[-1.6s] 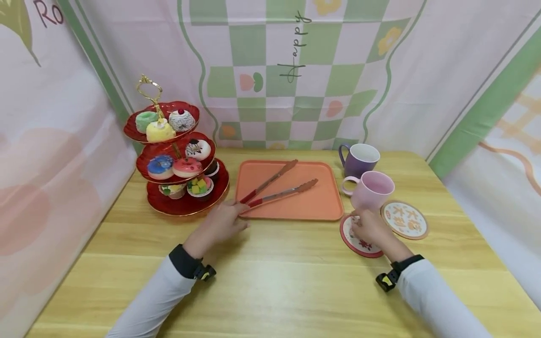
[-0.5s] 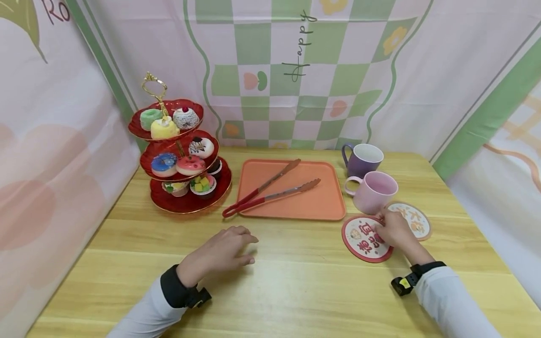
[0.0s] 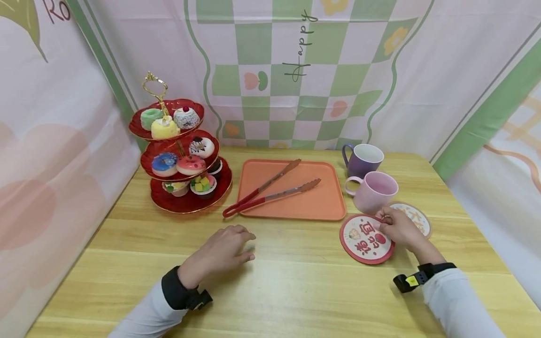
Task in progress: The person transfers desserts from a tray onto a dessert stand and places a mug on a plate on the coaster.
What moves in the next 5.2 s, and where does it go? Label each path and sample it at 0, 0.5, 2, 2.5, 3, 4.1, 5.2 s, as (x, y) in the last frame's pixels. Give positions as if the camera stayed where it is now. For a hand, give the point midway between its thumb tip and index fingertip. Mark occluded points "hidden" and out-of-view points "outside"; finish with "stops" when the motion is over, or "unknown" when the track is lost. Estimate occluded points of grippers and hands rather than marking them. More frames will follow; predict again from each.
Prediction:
red-rimmed round coaster: (367, 238) (329, 238) (267, 237) (227, 239) (189, 241) (164, 244) (164, 244)
left hand: (263, 249) (281, 241) (260, 231) (222, 231) (184, 233) (154, 240) (216, 244)
right hand: (387, 224) (353, 229) (334, 232) (347, 229) (362, 225) (369, 226) (395, 194)

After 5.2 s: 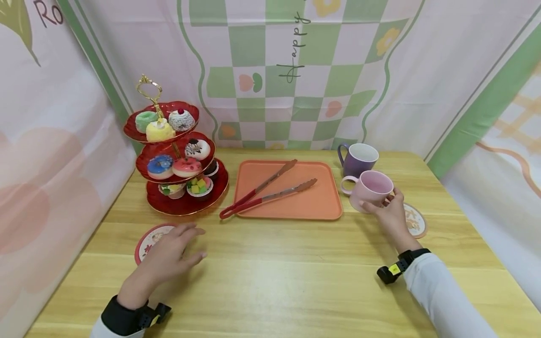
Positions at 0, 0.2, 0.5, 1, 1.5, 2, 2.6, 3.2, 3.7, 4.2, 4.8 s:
pink mug: (371, 192) (371, 192) (371, 191) (372, 191) (365, 196) (338, 207) (308, 224) (307, 223) (292, 223) (255, 225) (210, 228)
left hand: (213, 245) (220, 250) (224, 252) (226, 248) (244, 234) (271, 225) (292, 227) (291, 227) (276, 225) (238, 227) (191, 233)
right hand: (390, 192) (386, 190) (387, 190) (387, 189) (381, 194) (353, 206) (322, 223) (320, 224) (319, 230) (341, 231) (359, 230)

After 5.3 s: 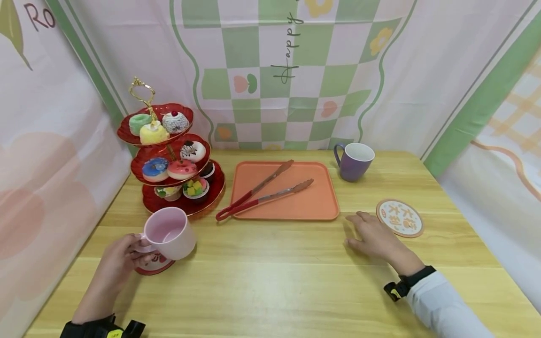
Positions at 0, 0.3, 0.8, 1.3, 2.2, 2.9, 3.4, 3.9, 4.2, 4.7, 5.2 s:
pink mug: (169, 234) (156, 236) (152, 239) stops
orange-rimmed round coaster: (399, 218) (399, 218) (399, 218) (399, 218) (399, 218) (398, 218) (398, 218) (401, 218) (401, 218) (399, 214) (376, 209)
left hand: (151, 239) (136, 241) (131, 248) (131, 245) (162, 225) (213, 238) (230, 249) (230, 253) (230, 253) (238, 250) (258, 241)
right hand: (357, 230) (357, 231) (355, 233) (356, 234) (382, 218) (417, 219) (419, 221) (433, 216) (434, 215) (433, 211) (411, 205)

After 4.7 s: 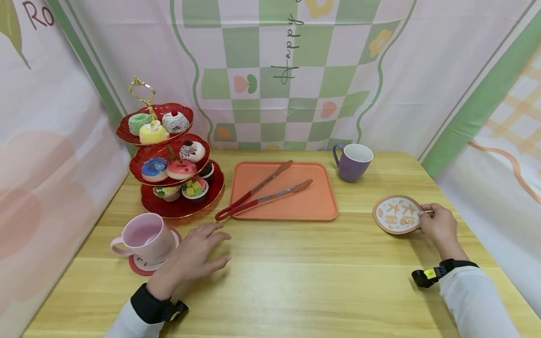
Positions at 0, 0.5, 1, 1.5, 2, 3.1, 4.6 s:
orange-rimmed round coaster: (397, 214) (375, 209) (343, 211) (319, 217) (298, 225) (267, 228) (214, 246)
left hand: (238, 250) (257, 242) (265, 226) (273, 223) (286, 224) (257, 223) (205, 239)
right hand: (431, 212) (409, 206) (374, 207) (349, 214) (328, 223) (319, 231) (350, 229)

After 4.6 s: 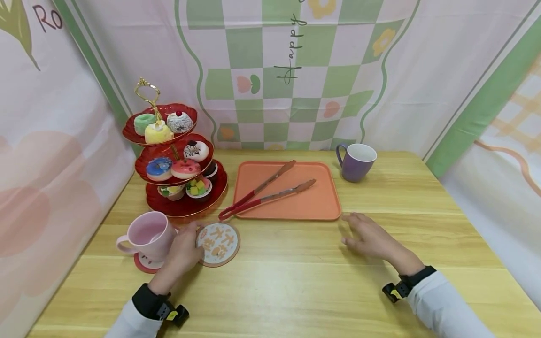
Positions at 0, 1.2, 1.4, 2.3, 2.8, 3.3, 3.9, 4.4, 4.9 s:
purple mug: (358, 162) (358, 162) (358, 162) (358, 162) (357, 162) (358, 163) (358, 161) (350, 176) (332, 188)
left hand: (209, 238) (236, 249) (244, 248) (274, 262) (278, 263) (278, 263) (276, 261) (274, 256) (276, 254)
right hand: (353, 229) (367, 197) (369, 191) (375, 168) (372, 158) (372, 158) (374, 158) (365, 174) (348, 187)

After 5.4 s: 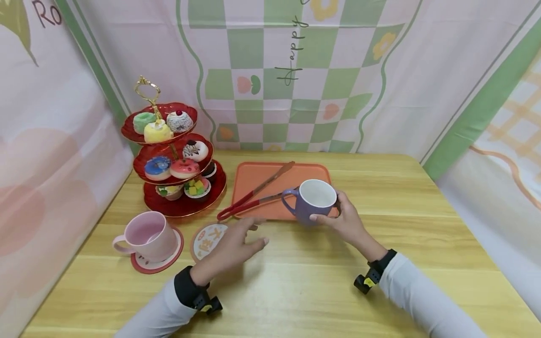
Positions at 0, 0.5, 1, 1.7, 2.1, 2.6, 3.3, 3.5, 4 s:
purple mug: (314, 202) (297, 214) (293, 218) (283, 219) (258, 219) (233, 226) (213, 233) (212, 234) hidden
left hand: (275, 231) (280, 212) (278, 215) (265, 217) (243, 218) (216, 225) (193, 235) (193, 234) unknown
right hand: (329, 203) (311, 214) (306, 218) (303, 221) (314, 227) (323, 230) stops

